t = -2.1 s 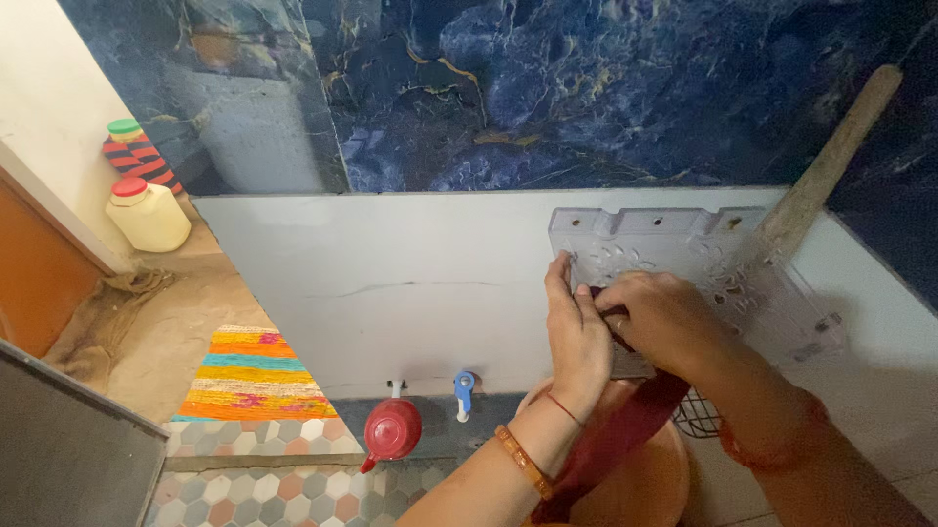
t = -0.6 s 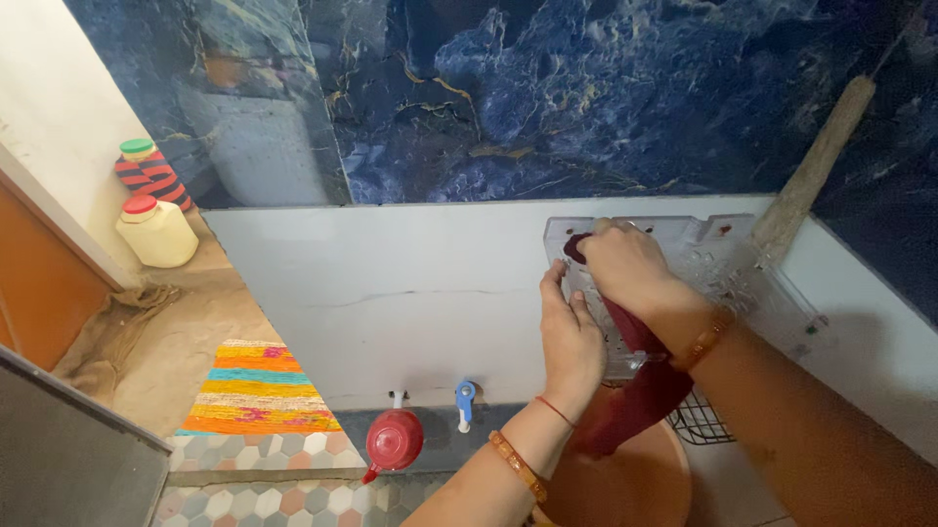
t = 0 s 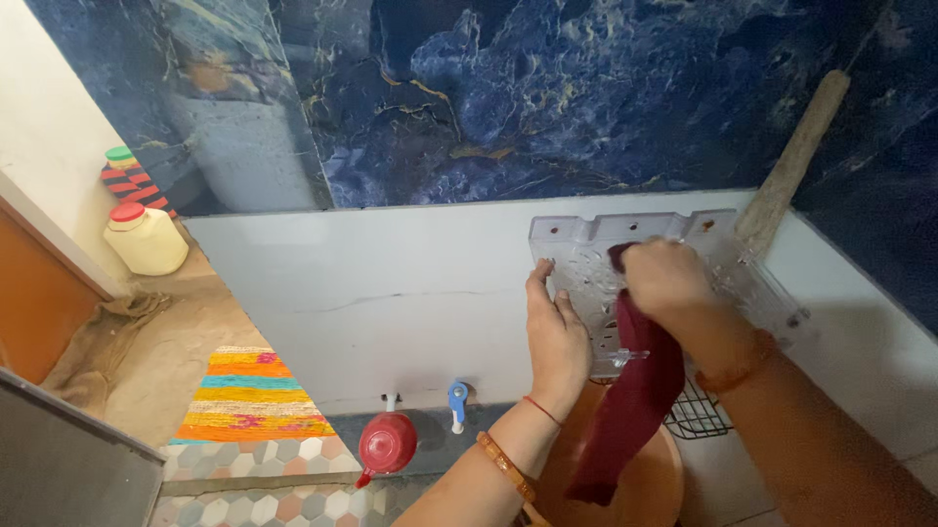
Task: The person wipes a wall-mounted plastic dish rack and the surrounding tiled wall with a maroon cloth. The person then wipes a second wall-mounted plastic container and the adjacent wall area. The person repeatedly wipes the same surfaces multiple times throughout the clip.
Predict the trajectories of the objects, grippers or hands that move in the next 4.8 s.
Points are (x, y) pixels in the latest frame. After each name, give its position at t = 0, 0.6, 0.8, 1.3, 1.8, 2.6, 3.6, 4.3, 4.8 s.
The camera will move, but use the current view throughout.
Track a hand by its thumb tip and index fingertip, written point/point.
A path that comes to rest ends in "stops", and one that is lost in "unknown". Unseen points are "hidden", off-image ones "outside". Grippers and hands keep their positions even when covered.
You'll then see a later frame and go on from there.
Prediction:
maroon cloth: (648, 369) (640, 386) (639, 393) (633, 399) (633, 400) (653, 394) (680, 359) (697, 366) (701, 378)
left hand: (559, 292)/(545, 261) (559, 291)/(544, 260) (559, 291)/(544, 258) (558, 295)/(546, 264) (561, 292)/(546, 260) (563, 293)/(548, 261) (568, 295)/(557, 263) (582, 306)/(571, 272) (587, 317)/(583, 284)
right hand: (637, 277)/(639, 266) (620, 286)/(628, 287) (611, 292)/(626, 297) (603, 329)/(581, 318) (624, 336)/(587, 336) (638, 321)/(604, 311) (661, 240)/(651, 216) (714, 225)/(706, 214) (711, 242)/(709, 228)

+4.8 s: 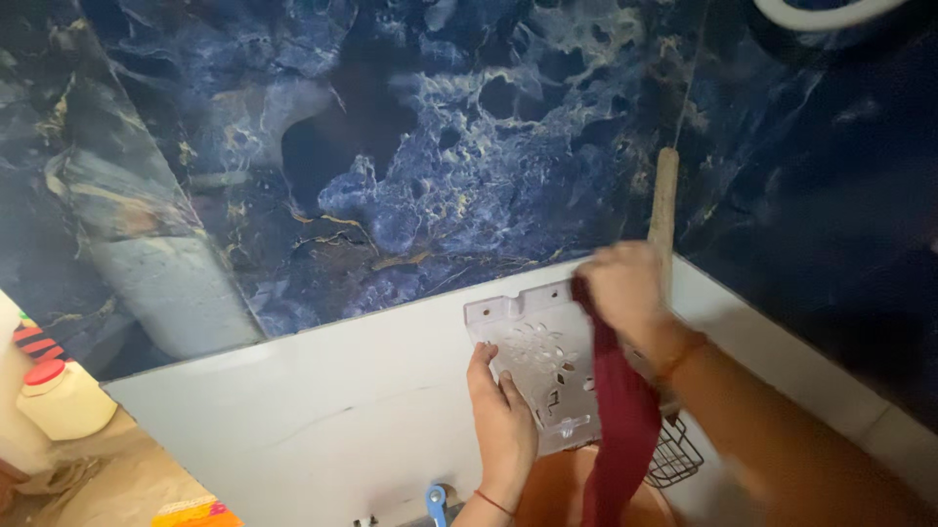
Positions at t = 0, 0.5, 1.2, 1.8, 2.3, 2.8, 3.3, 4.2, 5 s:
maroon cloth: (624, 401) (642, 415) (554, 380) (641, 152) (720, 242) (735, 219) (581, 272) (477, 413) (402, 431)
left hand: (502, 377)/(492, 349) (511, 380)/(507, 351) (490, 303)/(493, 269) (666, 235)/(673, 161) (700, 311)/(730, 267) (720, 297)/(755, 252) (563, 310)/(595, 298) (462, 331)/(452, 313) (351, 369)/(331, 337)
right hand: (588, 285)/(583, 275) (599, 293)/(609, 283) (577, 343)/(581, 270) (633, 360)/(641, 350) (629, 408)/(663, 363) (627, 395)/(664, 364) (577, 400)/(599, 367) (512, 434)/(525, 383) (515, 436)/(526, 388)

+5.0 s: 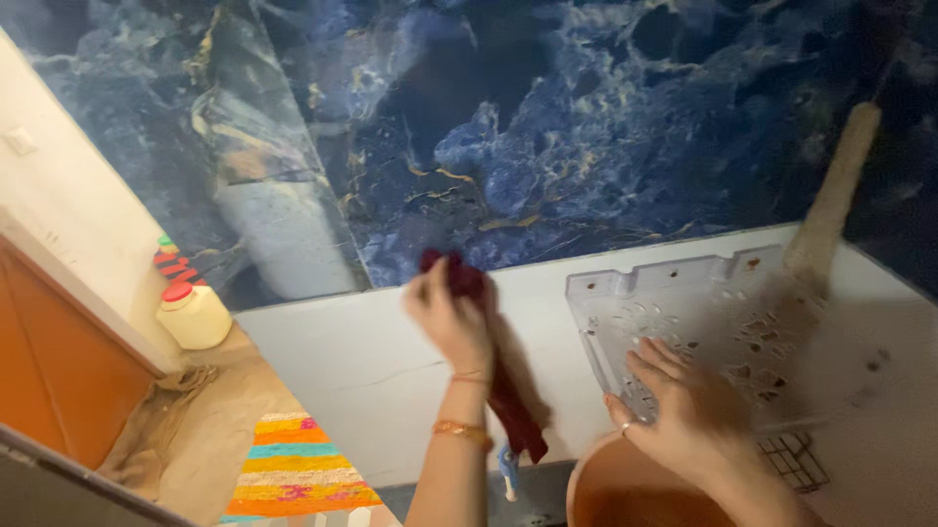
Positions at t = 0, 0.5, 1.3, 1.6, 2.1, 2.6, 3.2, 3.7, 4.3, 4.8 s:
maroon cloth: (498, 366) (473, 376) (457, 319) (410, 392) (528, 385) (623, 450) outside outside outside outside
left hand: (456, 298)/(444, 264) (453, 303)/(448, 274) (463, 340)/(481, 309) (364, 349)/(332, 319) (596, 319)/(600, 291) (604, 361)/(610, 331) outside/(733, 514) outside outside outside
right hand: (616, 399)/(635, 353) (623, 379)/(647, 330) (659, 383)/(679, 343) (653, 385)/(674, 331) (624, 350)/(637, 332) (601, 357)/(634, 327) outside outside outside outside

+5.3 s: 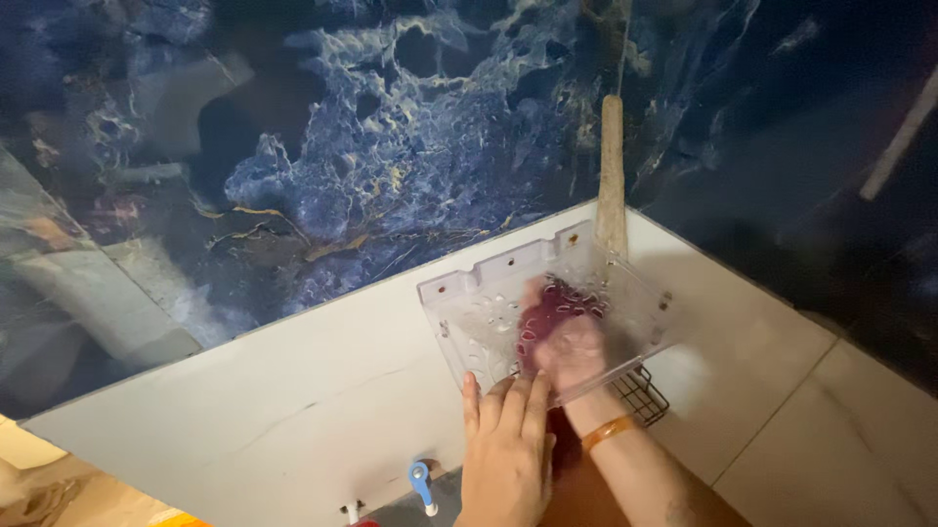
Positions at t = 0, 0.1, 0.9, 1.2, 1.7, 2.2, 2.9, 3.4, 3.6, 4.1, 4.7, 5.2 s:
maroon cloth: (548, 322) (525, 335) (867, 436) (815, 421) (795, 372) (810, 453) (715, 401) (653, 386) (616, 400) (630, 433) (653, 381) (568, 449)
left hand: (549, 439)/(538, 373) (558, 437)/(544, 372) (608, 467)/(596, 389) (593, 468)/(588, 383) (604, 476)/(596, 394) (600, 465)/(596, 389) (512, 431)/(493, 365) (516, 423)/(504, 354) (507, 430)/(493, 359) (504, 403)/(483, 341) (580, 427)/(567, 378) (559, 428)/(554, 393)
right hand: (575, 326)/(583, 342) (550, 342)/(544, 340) (847, 255)/(913, 208) (750, 305)/(723, 266) (787, 272)/(768, 231) (822, 386)/(800, 331) (657, 348)/(645, 302) (674, 351)/(675, 310) (626, 359)/(622, 324) (640, 410)/(632, 378) (671, 370)/(661, 340) (608, 449)/(582, 425)

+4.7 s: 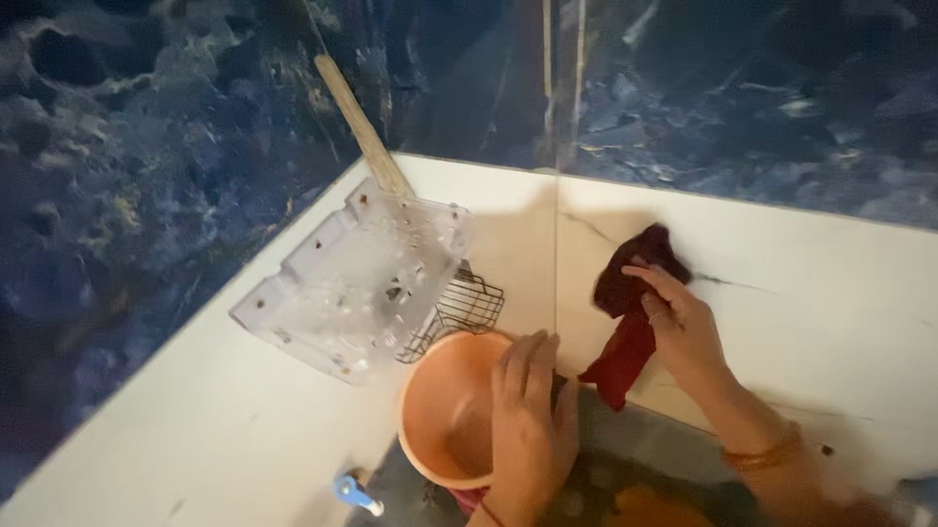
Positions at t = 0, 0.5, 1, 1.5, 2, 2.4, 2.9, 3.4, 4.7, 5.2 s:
maroon cloth: (630, 315) (563, 405) (632, 501) outside outside outside outside outside outside outside
left hand: (572, 383)/(550, 337) (549, 386)/(535, 351) outside/(601, 443) outside outside outside outside outside outside outside
right hand: (646, 299)/(630, 271) (602, 396)/(571, 378) (661, 464)/(650, 444) outside outside outside outside unknown

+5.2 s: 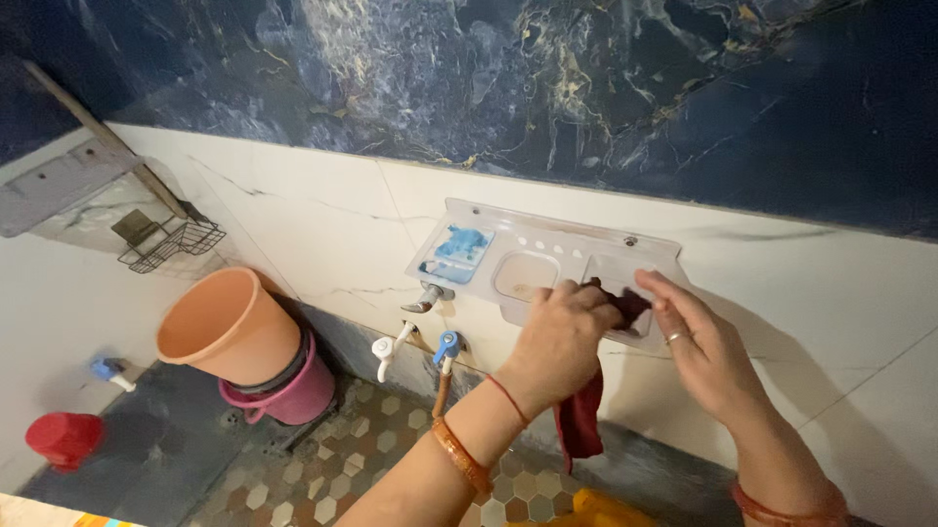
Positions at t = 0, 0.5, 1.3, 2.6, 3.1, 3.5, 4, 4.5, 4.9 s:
maroon cloth: (583, 392) (551, 406) (495, 297) (484, 293) (520, 281) (528, 294) (464, 273) (458, 278) (433, 285)
left hand: (595, 335)/(620, 322) (564, 349)/(581, 312) (497, 320)/(468, 282) (567, 317)/(561, 275) (564, 331)/(561, 299) (546, 354)/(543, 315) (474, 335)/(471, 288) (453, 324)/(460, 276) (437, 297)/(422, 270)
right hand: (657, 306)/(640, 276) (591, 335)/(581, 292) (553, 337)/(540, 286) (570, 336)/(573, 237) (591, 327)/(566, 245) (572, 342)/(566, 252) (536, 315)/(528, 268) (525, 310)/(512, 282) (525, 311)/(507, 281)

